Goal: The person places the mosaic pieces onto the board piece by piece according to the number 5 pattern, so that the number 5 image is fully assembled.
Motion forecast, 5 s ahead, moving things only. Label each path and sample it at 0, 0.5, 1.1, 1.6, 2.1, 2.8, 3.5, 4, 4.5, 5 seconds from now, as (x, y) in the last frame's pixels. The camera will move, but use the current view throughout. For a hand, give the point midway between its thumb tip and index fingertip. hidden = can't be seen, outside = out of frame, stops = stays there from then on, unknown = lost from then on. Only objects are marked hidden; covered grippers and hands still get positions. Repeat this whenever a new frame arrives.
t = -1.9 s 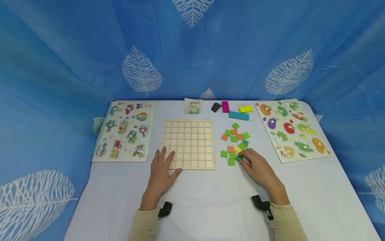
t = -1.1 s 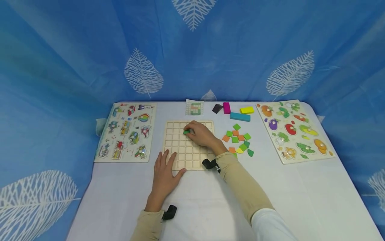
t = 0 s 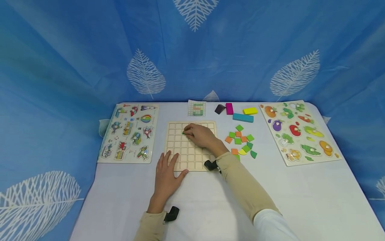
orange square tile: (235, 151) (235, 151) (235, 151) (234, 150) (231, 148) (211, 141) (185, 138) stops
right hand: (185, 135) (205, 138) (247, 156) (237, 151) (234, 148) (212, 141) (184, 140) (186, 140) (216, 141) (232, 146)

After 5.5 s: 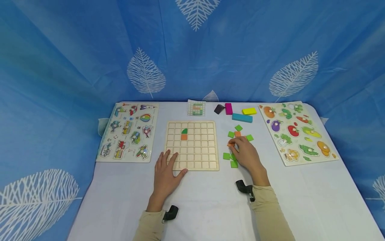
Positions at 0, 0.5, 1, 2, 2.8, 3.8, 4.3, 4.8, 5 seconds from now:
orange square tile: (230, 145) (201, 144) (184, 143) stops
orange square tile: (243, 138) (243, 138) (243, 138) (243, 138) (241, 138) (204, 144) (191, 144) stops
right hand: (230, 146) (200, 145) (182, 145) (212, 143) (242, 138) (204, 144) (190, 145) (192, 147) (203, 145)

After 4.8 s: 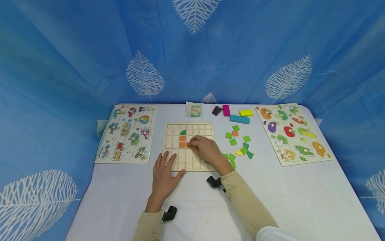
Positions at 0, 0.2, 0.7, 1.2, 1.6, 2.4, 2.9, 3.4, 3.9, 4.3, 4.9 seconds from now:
orange square tile: (235, 133) (235, 133) (237, 135) (237, 139) (236, 140) (200, 144) (195, 144) stops
right hand: (190, 147) (201, 146) (239, 139) (240, 141) (238, 140) (201, 146) (196, 146) (197, 146) (214, 145) (238, 151) (248, 153)

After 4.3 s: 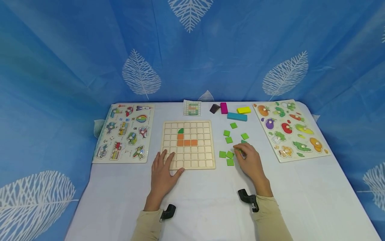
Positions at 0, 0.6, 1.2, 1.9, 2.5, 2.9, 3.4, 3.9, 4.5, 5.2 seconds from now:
light green square tile: (241, 148) (241, 148) (241, 148) (238, 142) (191, 131) (187, 131) stops
right hand: (236, 149) (246, 151) (244, 151) (241, 146) (193, 133) (188, 132) (190, 132) (233, 130) (247, 132) (242, 131)

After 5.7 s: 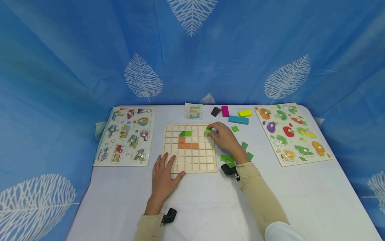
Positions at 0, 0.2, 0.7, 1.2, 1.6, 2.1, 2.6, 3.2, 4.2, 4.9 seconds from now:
light green square tile: (208, 131) (199, 132) (194, 134) stops
light green square tile: (230, 143) (230, 143) (230, 143) (230, 143) (230, 143) (231, 144) (227, 141) (203, 135) stops
right hand: (209, 131) (199, 133) (194, 134) (200, 136) (226, 141) (234, 146) (230, 143) (203, 135) (225, 136) (240, 150)

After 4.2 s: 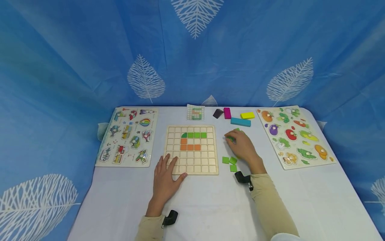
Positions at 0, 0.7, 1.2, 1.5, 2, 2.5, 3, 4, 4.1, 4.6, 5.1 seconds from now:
yellow quarter-circle tile: hidden (239, 153) (238, 150) (237, 150) (208, 146) (204, 148) stops
right hand: (227, 138) (242, 152) (239, 150) (237, 150) (209, 147) (203, 149) (203, 150) (237, 164) (236, 164) (237, 159) (231, 157)

